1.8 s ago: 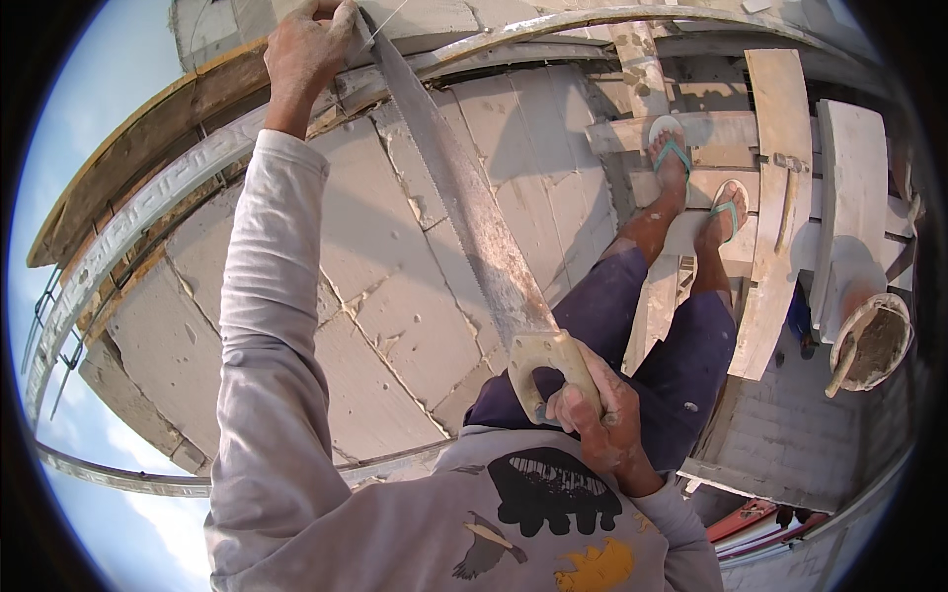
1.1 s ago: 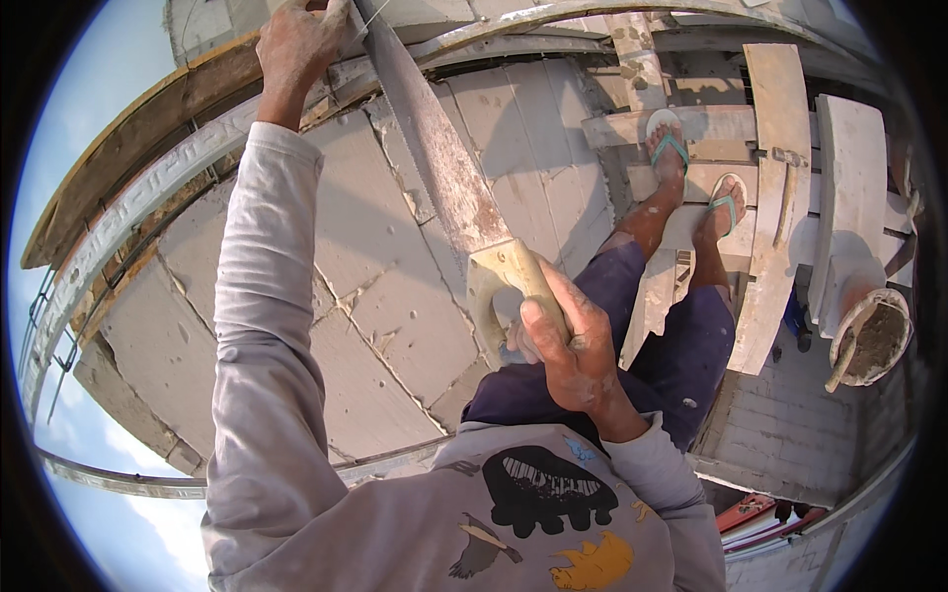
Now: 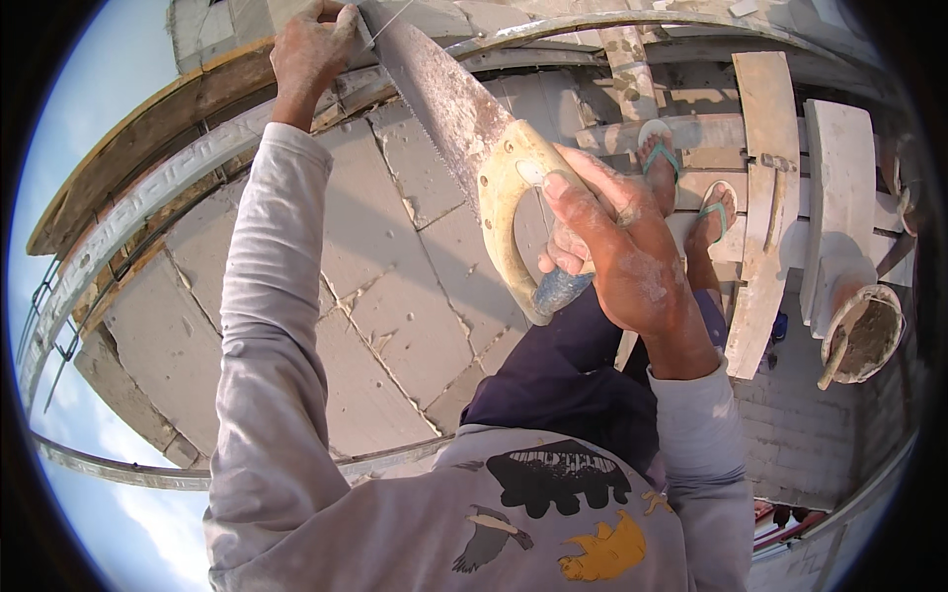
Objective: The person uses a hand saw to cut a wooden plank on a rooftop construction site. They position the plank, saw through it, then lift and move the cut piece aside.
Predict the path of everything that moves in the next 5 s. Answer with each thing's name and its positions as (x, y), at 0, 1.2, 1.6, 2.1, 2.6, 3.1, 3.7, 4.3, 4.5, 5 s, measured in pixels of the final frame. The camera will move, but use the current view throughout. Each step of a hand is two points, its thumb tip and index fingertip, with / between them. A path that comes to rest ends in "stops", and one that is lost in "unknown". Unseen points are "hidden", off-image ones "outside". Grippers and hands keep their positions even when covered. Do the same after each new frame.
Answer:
hand saw with pale wooden handle: (471, 141) (478, 199) (490, 212) (644, 184) (525, 211) (485, 218) (460, 217) (674, 310) (675, 322) (731, 337)
left hand: (355, 7)/(337, 11) (345, 16)/(336, 20) (350, 7)/(353, 11) (336, 48)/(339, 16) (349, 81)/(344, 23) (351, 75)/(339, 24) (346, 95)/(336, 38) (400, 52)/(371, 6) (479, 112)/(463, 68) (537, 211)/(539, 196)
right hand: (560, 208)/(538, 176) (566, 363)/(575, 295) (602, 340)/(584, 290) (662, 360)/(687, 305) (597, 367)/(596, 318) (564, 346)/(563, 301) (532, 349)/(534, 301) (679, 485)/(704, 427) (687, 491)/(714, 439) (722, 473)/(748, 430)

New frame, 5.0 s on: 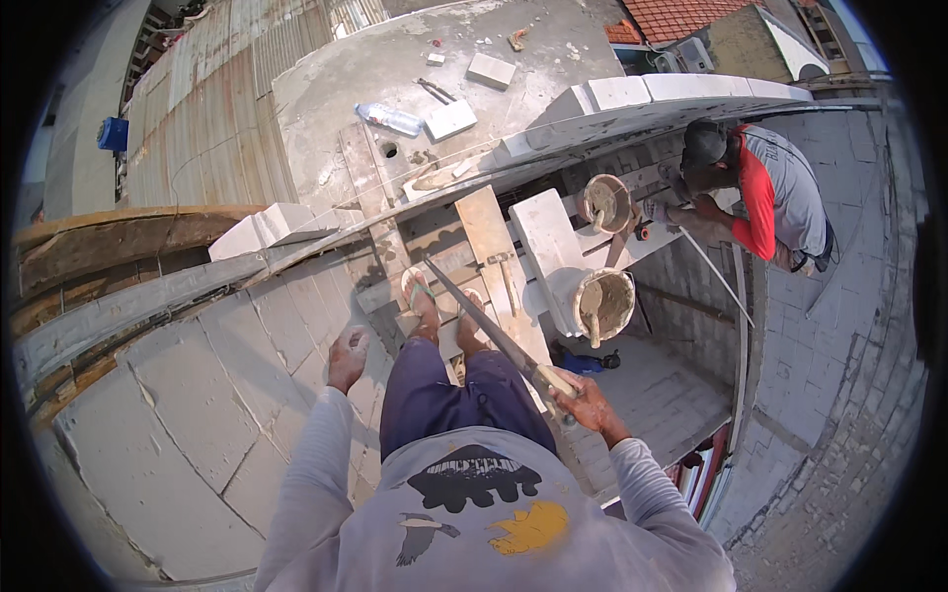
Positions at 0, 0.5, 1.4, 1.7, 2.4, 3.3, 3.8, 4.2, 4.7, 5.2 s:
hand saw with pale wooden handle: (504, 337) (537, 336) (544, 338) (547, 336) (549, 332) (547, 373) (566, 394) (552, 375) stops
wide rust-stained wooden plank: hidden hidden hidden (768, 194) (768, 194) (741, 167) (732, 141) (673, 103) (454, 50) (423, 88)
left hand: (367, 337)/(363, 329) (360, 330)/(357, 324) (372, 322)/(369, 317) (383, 314)/(380, 309) (406, 289)/(410, 283) (666, 138)/(629, 115) (674, 107)/(630, 97) (651, 53)/(604, 50) (406, 31)/(387, 50) (362, 93)/(342, 103)
right hand: (552, 392)/(549, 371) (558, 387)/(565, 367) (564, 375)/(571, 358) (564, 368)/(568, 355) (563, 362)/(568, 349) (551, 415)/(559, 405) (567, 442)/(574, 432) (555, 428)/(561, 419) (557, 416)/(563, 403) (562, 416)/(568, 403)

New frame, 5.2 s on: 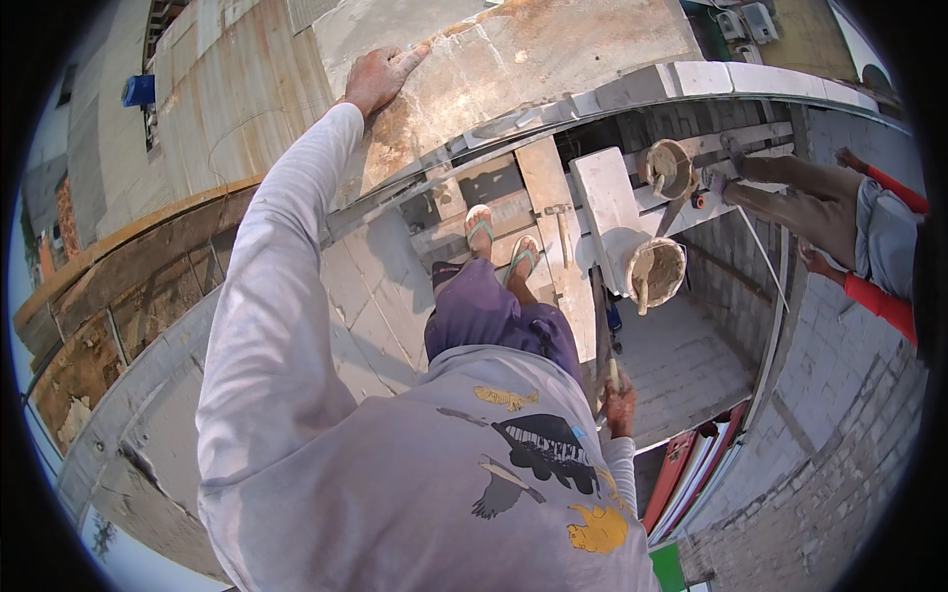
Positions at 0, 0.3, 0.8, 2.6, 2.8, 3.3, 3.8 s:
hand saw with pale wooden handle: (601, 333) (599, 329) (598, 325) (694, 258) (715, 239) (700, 232) (697, 228)
wide rust-stained wooden plank: (504, 67) (539, 68) (515, 74) (510, 80) (520, 78) (540, 71) (540, 73)
left hand: (422, 53)/(397, 61) (425, 61)/(401, 73) (429, 54)/(400, 72) (431, 65)/(406, 76) stops
right hand: (606, 380)/(613, 367) (599, 377)/(606, 367) (601, 370)/(608, 359) (673, 324)/(689, 312) (697, 316)/(712, 303) (691, 316)/(705, 301) (691, 315)/(706, 298)

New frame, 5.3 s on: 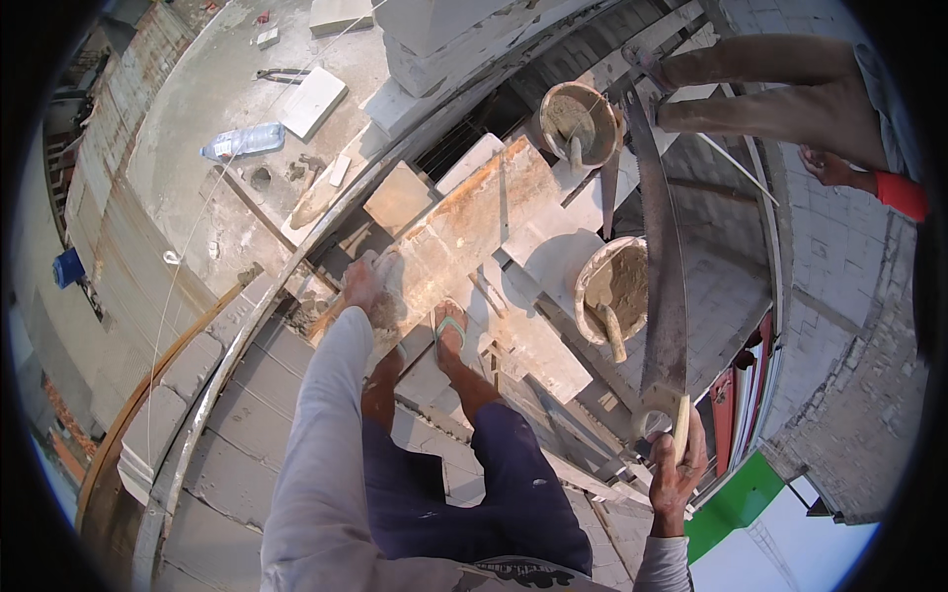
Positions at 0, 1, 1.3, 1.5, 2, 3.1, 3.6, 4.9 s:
hand saw with pale wooden handle: (665, 289) (737, 182) (713, 152) (708, 189) (640, 263) (669, 163) (686, 152) (633, 134)
wide rust-stained wooden plank: (452, 240) (472, 224) (510, 239) stops
left hand: (395, 258)/(378, 260) (422, 250)/(397, 232) (466, 248)/(463, 223) (482, 128)/(470, 91) outside outside outside outside
right hand: (668, 434)/(682, 405) (699, 440)/(718, 390) (708, 420)/(726, 361) (716, 444)/(723, 389) (701, 435)/(714, 393) (755, 354)/(759, 293) (780, 357)/(785, 293) (727, 344)/(737, 285)

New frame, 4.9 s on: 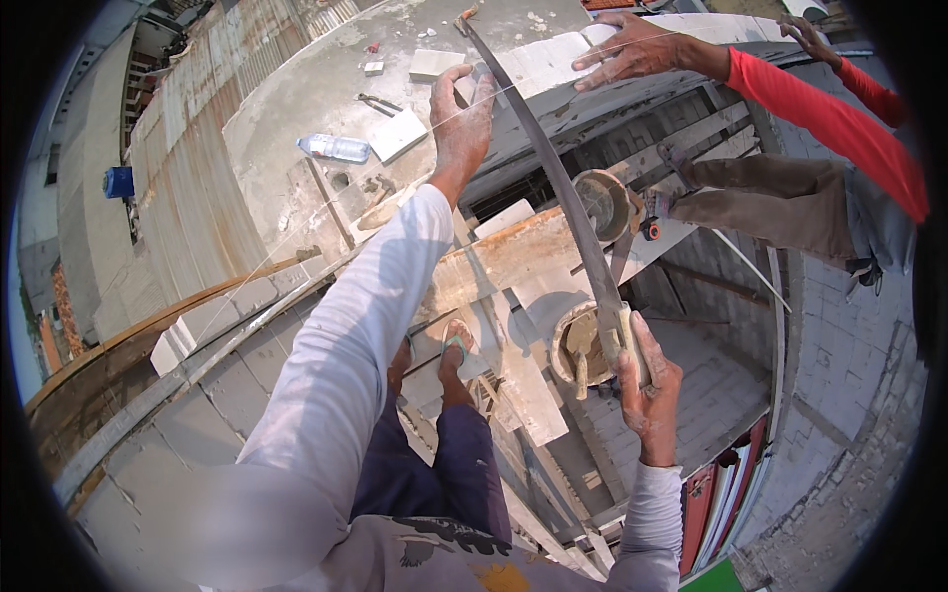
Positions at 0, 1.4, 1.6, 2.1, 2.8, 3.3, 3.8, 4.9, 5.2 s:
hand saw with pale wooden handle: (575, 215) (578, 240) (568, 208) (563, 195) (569, 231) (573, 251) (573, 248) (582, 180) (611, 213)
left hand: (491, 82)/(468, 74) (503, 123)/(463, 74) stops
right hand: (622, 356)/(631, 315) (617, 384)/(625, 354) (609, 345)/(619, 309) (601, 323)/(610, 285) (604, 367)/(615, 336) (597, 377)/(609, 349) (602, 380)/(613, 351) (649, 296)/(660, 258) (691, 361)/(697, 326)

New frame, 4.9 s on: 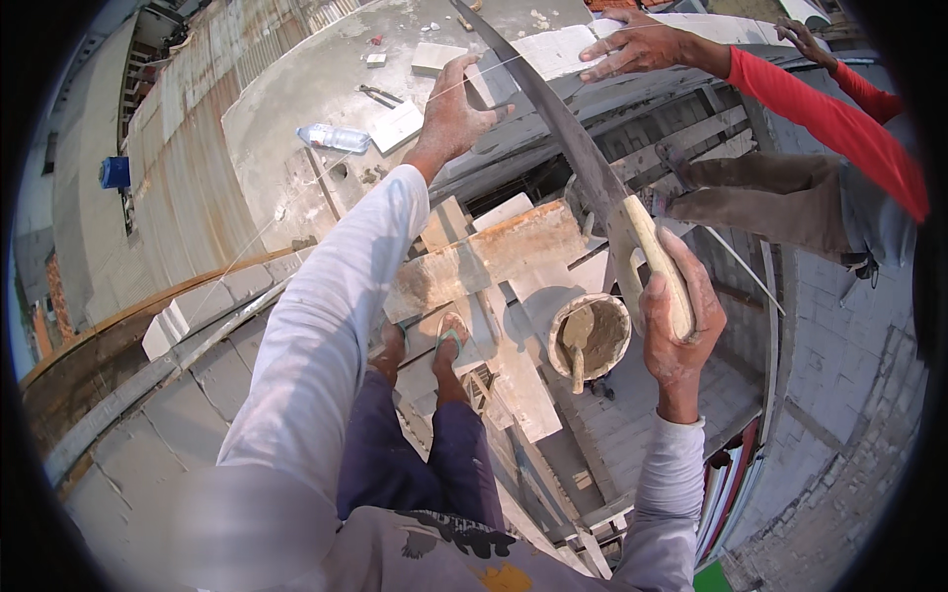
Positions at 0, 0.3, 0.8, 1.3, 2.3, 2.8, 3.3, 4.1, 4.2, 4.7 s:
hand saw with pale wooden handle: (590, 163) (616, 199) (621, 199) (615, 197) (611, 232) (602, 232) (594, 221) (584, 182) (575, 144) (580, 186)
right hand: (655, 279)/(665, 242) (695, 346)/(701, 313) (710, 356)/(711, 321) (703, 349)/(705, 313) (678, 382)/(677, 355) (663, 381)/(668, 352) (653, 376)/(664, 343) (646, 315)/(652, 286) (639, 248)/(648, 214) (639, 309)/(648, 276)

